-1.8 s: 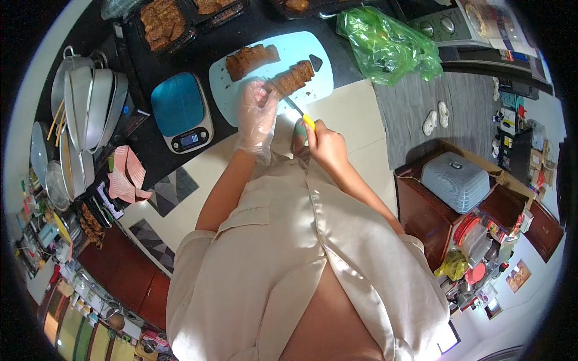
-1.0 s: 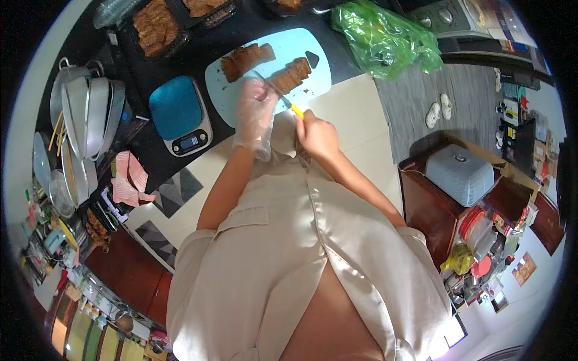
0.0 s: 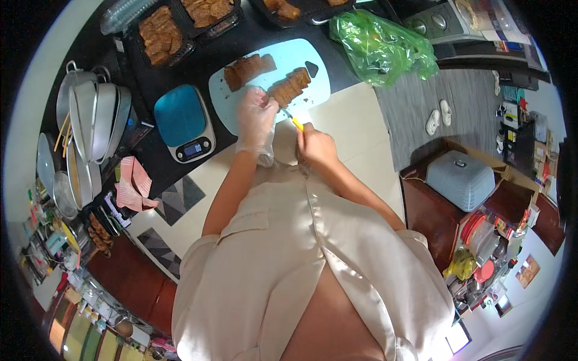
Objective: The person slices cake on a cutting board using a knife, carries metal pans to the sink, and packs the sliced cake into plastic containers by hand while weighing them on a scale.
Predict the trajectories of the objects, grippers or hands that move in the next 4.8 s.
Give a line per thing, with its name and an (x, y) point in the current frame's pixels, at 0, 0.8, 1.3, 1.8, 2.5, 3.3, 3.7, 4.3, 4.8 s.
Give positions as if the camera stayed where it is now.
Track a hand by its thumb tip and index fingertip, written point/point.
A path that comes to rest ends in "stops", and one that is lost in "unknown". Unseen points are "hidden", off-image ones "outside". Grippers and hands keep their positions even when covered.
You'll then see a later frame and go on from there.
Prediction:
yellow-handled knife: (287, 115) (312, 91) (299, 59) (302, 68) stops
small stack of oval metal pans: (79, 175) (79, 175) (79, 175) (79, 175) (79, 175) (79, 175) (78, 177) (86, 183) (114, 248)
tall stack of oval metal pans: (98, 121) (98, 121) (98, 121) (98, 121) (98, 121) (98, 121) (97, 114) (109, 107) (106, 145)
left hand: (272, 101)/(265, 97) (260, 102)/(256, 92) (220, 89)/(232, 81) (223, 82)/(227, 87) (198, 94)/(214, 83) (91, 213)/(96, 208) (94, 202)/(94, 196) (97, 210)/(98, 203) (135, 268)/(135, 252)
right hand: (298, 131)/(306, 134) (319, 111)/(323, 112) (324, 82)/(322, 65) (275, 85)/(272, 75) (240, 75)/(234, 55) (117, 94)/(120, 80) (121, 91)/(122, 83) (139, 94)/(140, 89) (128, 124)/(129, 116)

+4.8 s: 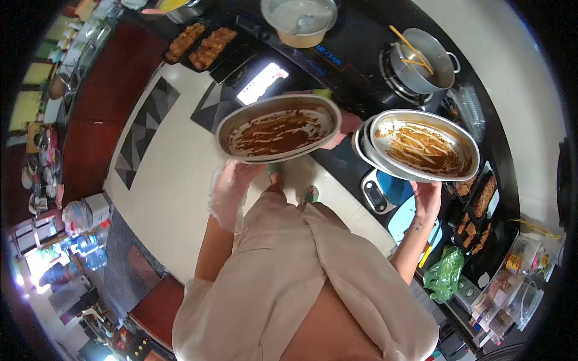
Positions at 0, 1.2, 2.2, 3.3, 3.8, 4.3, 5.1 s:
small stack of oval metal pans: (278, 129) (65, 136) (77, 56) (94, 39) stops
tall stack of oval metal pans: (419, 146) (99, 74) (99, 33) stops
left hand: (237, 159)/(251, 147) (69, 157)/(74, 154) (75, 66)/(77, 66) (90, 52)/(92, 49) (80, 59)/(83, 58) (86, 63)/(88, 62) (80, 40)/(86, 35)
right hand: (433, 176)/(429, 163) (105, 68)/(107, 71) (103, 33)/(105, 33) (106, 28)/(108, 28) (111, 29)/(113, 28) (107, 75)/(109, 75) (143, 166)/(143, 165)

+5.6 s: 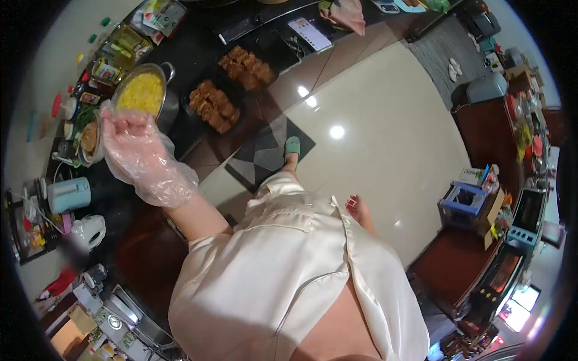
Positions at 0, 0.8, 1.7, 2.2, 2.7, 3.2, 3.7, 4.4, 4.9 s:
left hand: (107, 118)/(109, 107) outside outside outside outside outside outside outside outside
right hand: (357, 193)/(349, 195) (417, 52)/(411, 53) outside outside outside (394, 2)/(396, 7) outside outside outside

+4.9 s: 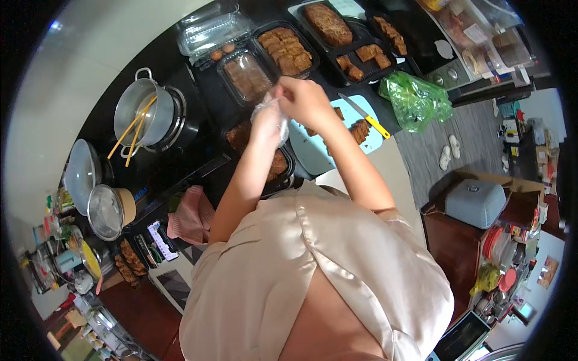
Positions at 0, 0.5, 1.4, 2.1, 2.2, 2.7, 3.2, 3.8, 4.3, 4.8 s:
black plastic tray of sliced cake: (257, 152) (257, 152) (257, 152) (257, 152) (257, 152) (257, 152) (257, 152) (251, 149) (256, 156) (269, 152)
clear plastic lid: hidden hidden hidden (215, 32) (215, 31) (210, 23) (255, 134) (248, 147) (254, 155) (266, 153)
left hand: (280, 90)/(284, 84) (295, 88)/(299, 84) (306, 95)/(303, 89) (212, 44)/(212, 41) (213, 41)/(213, 39) (208, 22)/(207, 19) (250, 145)/(260, 139) (239, 166)/(238, 159) (250, 172)/(237, 159) (255, 170)/(238, 155)
right hand: (283, 100)/(283, 96) (292, 90)/(294, 86) (311, 77)/(316, 70) (312, 105)/(318, 88) (324, 110)/(329, 95) (321, 119)/(326, 109) (258, 150)/(276, 102) (246, 172)/(246, 140) (257, 172)/(254, 145) (277, 154)/(283, 128)

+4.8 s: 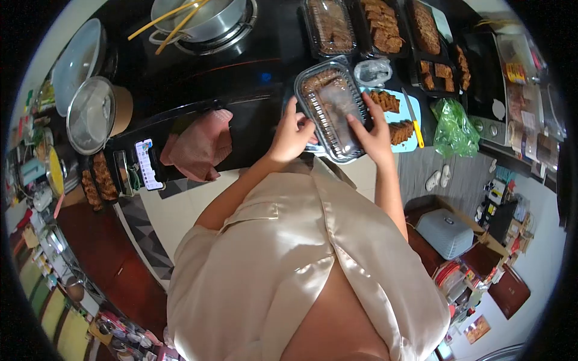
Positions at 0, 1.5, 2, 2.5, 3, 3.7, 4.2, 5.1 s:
black plastic tray of sliced cake: (334, 110) (232, 84) (250, 79) (250, 80) (252, 80) (264, 75) (264, 72) (267, 69)
clear plastic lid: (334, 110) (235, 81) (252, 76) (251, 78) (252, 77) (265, 73) (264, 70) (268, 68)
left hand: (314, 122)/(296, 97) (204, 108)/(204, 96) (207, 82)/(204, 65) (260, 117)/(241, 100) (273, 123)/(247, 108) (264, 124)/(251, 107) (267, 118)/(252, 104) (224, 54)/(226, 52)
right hand: (349, 118)/(364, 96) (246, 103)/(221, 68) (258, 96)/(252, 55) (257, 95)/(254, 54) (260, 94)/(255, 54) (261, 94)/(278, 51) (257, 99)/(281, 46) (273, 97)/(277, 42)

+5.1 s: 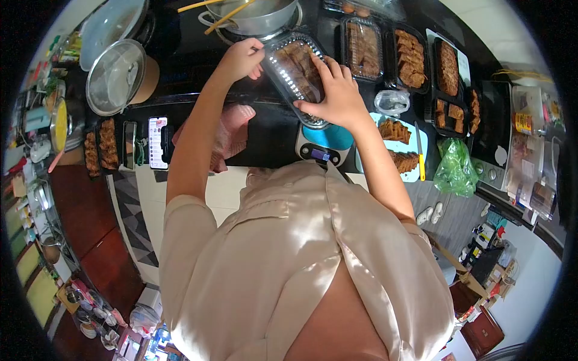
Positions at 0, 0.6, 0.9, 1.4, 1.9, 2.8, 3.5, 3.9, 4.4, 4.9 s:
black plastic tray of sliced cake: (299, 78) (320, 88) (321, 108) (331, 107) (337, 119) (337, 118) (195, 90) (192, 73) stops
clear plastic lid: (299, 77) (321, 89) (324, 110) (333, 109) (338, 120) (337, 118) (194, 89) (192, 71) stops
black plastic tray of sliced cake: (410, 59) (410, 59) (410, 59) (410, 59) (410, 59) (410, 59) (410, 59) (410, 59) (417, 73) (322, 87)
left hand: (264, 53)/(265, 52) (271, 95)/(273, 87) (286, 96)/(282, 89) (302, 113)/(300, 105) (308, 122)/(297, 119) (298, 118)/(298, 124) (173, 119)/(179, 115) (179, 128)/(192, 119) (370, 89)/(366, 86) (278, 93)/(289, 93)
right hand: (302, 105)/(318, 55) (369, 73)/(357, 73) (371, 77)/(358, 77) (382, 89)/(373, 82) (384, 109)/(381, 105) (374, 110)/(374, 107) (363, 87)/(363, 84) (431, 93)/(436, 96) (434, 105)/(429, 103) (370, 85)/(361, 83)

